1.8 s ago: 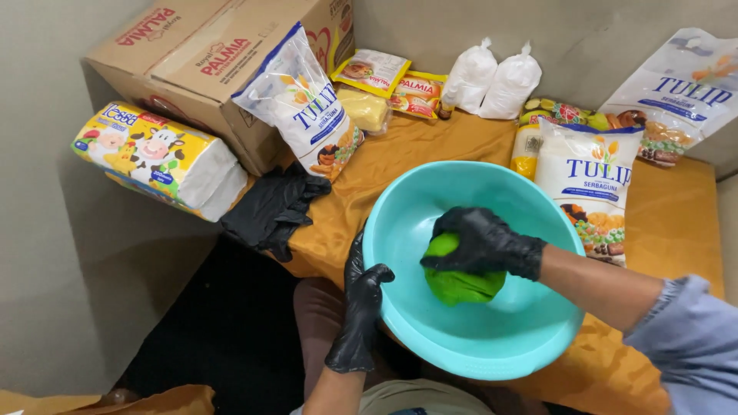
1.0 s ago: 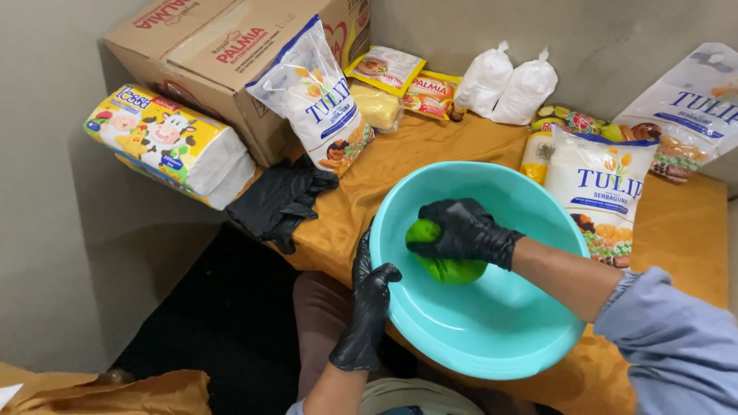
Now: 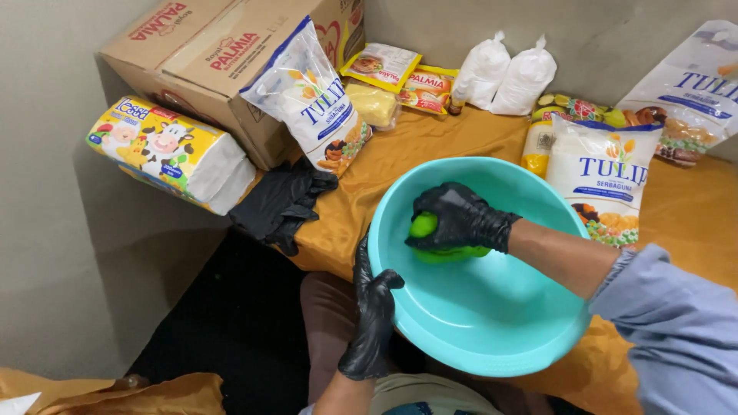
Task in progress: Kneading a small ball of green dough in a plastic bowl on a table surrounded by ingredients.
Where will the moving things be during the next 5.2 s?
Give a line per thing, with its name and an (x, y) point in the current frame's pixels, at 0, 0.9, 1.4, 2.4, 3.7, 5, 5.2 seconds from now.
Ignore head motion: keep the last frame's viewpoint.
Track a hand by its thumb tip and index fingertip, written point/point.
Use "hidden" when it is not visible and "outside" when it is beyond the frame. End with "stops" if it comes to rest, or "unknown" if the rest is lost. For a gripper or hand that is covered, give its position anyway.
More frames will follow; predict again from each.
green dough ball: (447, 237) (449, 240) (480, 255) (480, 244) (444, 263) (499, 269) (506, 263)
left hand: (397, 283)/(374, 237) (396, 281)/(366, 240) (398, 282)/(370, 238) (403, 261)/(366, 221) (399, 281)/(374, 233) (406, 267)/(376, 226) (414, 265)/(387, 217)
right hand: (413, 244)/(412, 220) (408, 240)/(416, 217) (495, 304)/(451, 235) (486, 288)/(457, 219) (399, 252)/(418, 246) (456, 276)/(457, 228) (468, 257)/(468, 218)

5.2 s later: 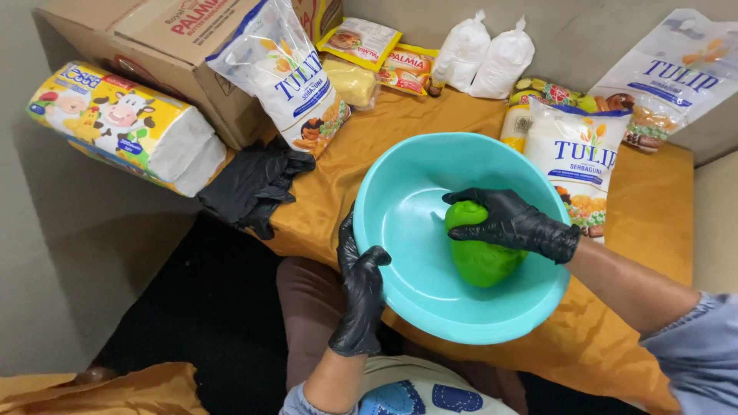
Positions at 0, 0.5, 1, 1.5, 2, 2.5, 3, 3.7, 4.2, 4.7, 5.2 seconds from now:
green dough ball: (483, 244) (422, 222) (415, 209) (436, 230) (445, 198) (423, 243) (446, 194) (457, 208) (442, 214) (447, 203) (440, 225)
left hand: (395, 246)/(366, 198) (391, 248)/(363, 204) (378, 259)/(354, 209) (380, 262)/(359, 214) (384, 264)/(355, 210) (378, 257)/(352, 215) (390, 242)/(359, 196) (456, 234)/(447, 174) (440, 194)/(406, 186) (448, 209)/(449, 168) (441, 188)/(440, 172)
right hand: (447, 239)/(448, 200) (423, 264)/(398, 196) (395, 199)/(400, 187) (438, 292)/(396, 223) (438, 183)/(442, 163) (422, 278)/(393, 227) (435, 220)/(443, 174) (486, 187)/(478, 184) (484, 217)/(468, 197) (481, 220)/(476, 201) (476, 228)/(459, 225)

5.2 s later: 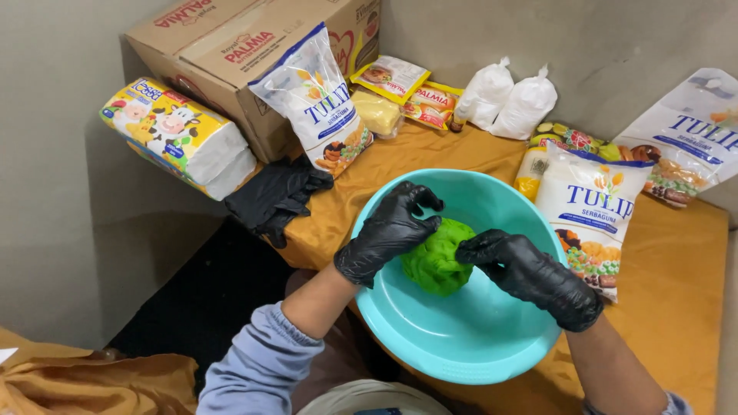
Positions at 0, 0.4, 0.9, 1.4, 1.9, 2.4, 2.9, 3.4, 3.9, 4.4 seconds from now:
green dough ball: (439, 256) (449, 258) (442, 257) (440, 261) (437, 261) (463, 214) (451, 240) (445, 247) (453, 243) (448, 236)
left hand: (443, 220)/(444, 205) (451, 255)/(443, 236) (452, 261)/(443, 229) (442, 254)/(440, 232) (443, 244)/(418, 239) (452, 230)/(448, 176) (446, 251)/(454, 205) (434, 267)/(442, 257) (434, 235)/(429, 202) (432, 243)/(441, 220)
right hand: (474, 264)/(458, 258) (487, 224)/(479, 224) (473, 249)/(475, 246) (464, 242)/(462, 238) (469, 248)/(460, 229) (484, 232)/(495, 193) (476, 249)/(461, 238) (464, 254)/(453, 245) (471, 253)/(472, 210) (472, 253)/(452, 239)

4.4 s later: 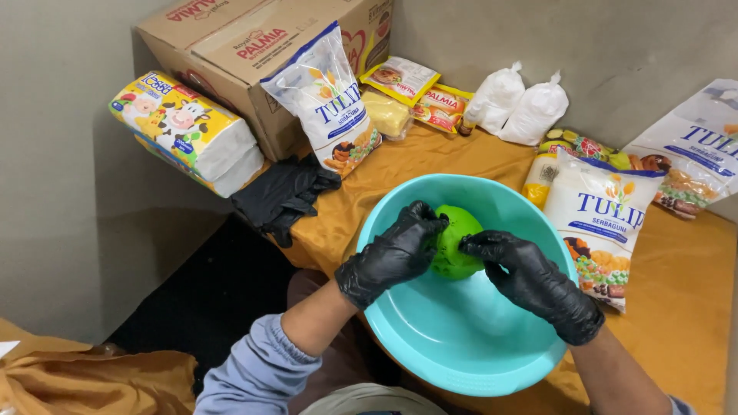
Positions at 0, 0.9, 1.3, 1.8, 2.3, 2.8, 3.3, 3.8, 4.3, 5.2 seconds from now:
green dough ball: (455, 242) (455, 258) (456, 258) (455, 242) (467, 246) (462, 248) (459, 249) (457, 250) (460, 233) (460, 245)
left hand: (439, 249)/(449, 225) (438, 259)/(444, 257) (431, 244)/(435, 231) (437, 219)/(449, 200) (448, 266)/(463, 243) (448, 268)/(465, 253) (432, 236)/(424, 231) (449, 236)/(456, 223) (439, 249)/(456, 221) (434, 269)/(458, 230)
right hand: (480, 259)/(460, 245) (474, 268)/(456, 263) (472, 259)/(467, 226) (486, 255)/(471, 228) (495, 231)/(487, 225) (489, 252)/(467, 244) (482, 273)/(479, 224) (468, 246)/(480, 234) (490, 242)/(475, 229) (490, 228)/(473, 222)

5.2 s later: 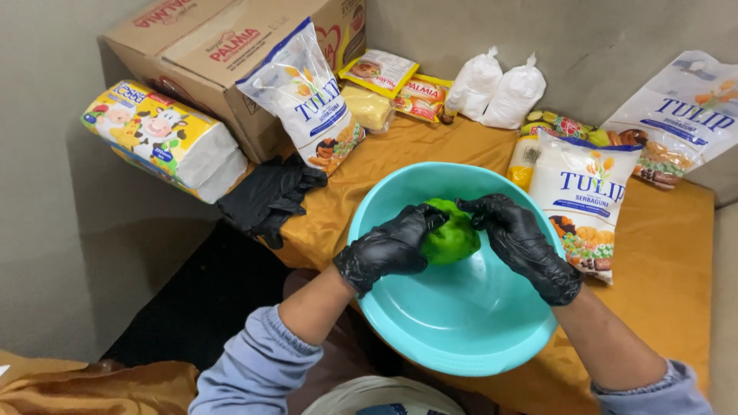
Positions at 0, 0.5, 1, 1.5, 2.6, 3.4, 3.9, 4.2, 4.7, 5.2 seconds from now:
green dough ball: (449, 232) (442, 230) (437, 231) (432, 236) (426, 235) (446, 231) (451, 247) (449, 260) (452, 260) (444, 237)
left hand: (425, 257)/(446, 217) (423, 231)/(417, 205) (426, 220)/(428, 208) (431, 235)/(433, 221) (427, 236)/(416, 215) (431, 223)/(443, 193) (431, 244)/(450, 235) (433, 271)/(443, 266) (436, 245)/(436, 227) (423, 229)/(435, 210)
right hand: (477, 213)/(460, 208) (460, 252)/(460, 214) (452, 238)/(454, 215) (477, 235)/(450, 219) (436, 224)/(441, 199) (472, 235)/(453, 223) (469, 242)/(458, 244) (471, 252)/(460, 249) (478, 259)/(464, 212) (493, 246)/(467, 226)

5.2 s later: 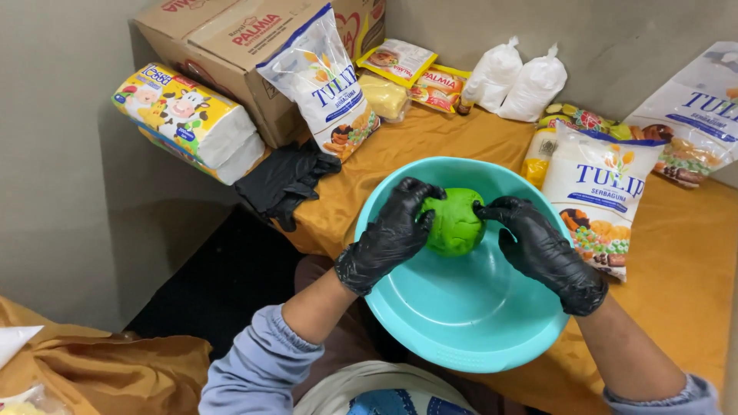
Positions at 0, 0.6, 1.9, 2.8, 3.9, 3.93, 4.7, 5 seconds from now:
green dough ball: (453, 221) (455, 241) (456, 218) (431, 229) (459, 250) (461, 250) (454, 247) (450, 255)
turquoise plastic bowl: (465, 264) (465, 264) (465, 264) (459, 258) (447, 258) stops
left hand: (433, 213)/(446, 194) (444, 267)/(459, 241) (429, 238)/(451, 209) (376, 228)/(373, 180) (367, 245)/(356, 197) (369, 242)/(357, 195) (370, 238)/(358, 197) (379, 235)/(366, 203)
right hand: (503, 234)/(477, 212) (487, 231)/(472, 228) (491, 230)/(473, 215) (408, 248)/(409, 202) (490, 284)/(476, 206) (479, 292)/(463, 208) (459, 268)/(460, 214) (450, 290)/(439, 227)

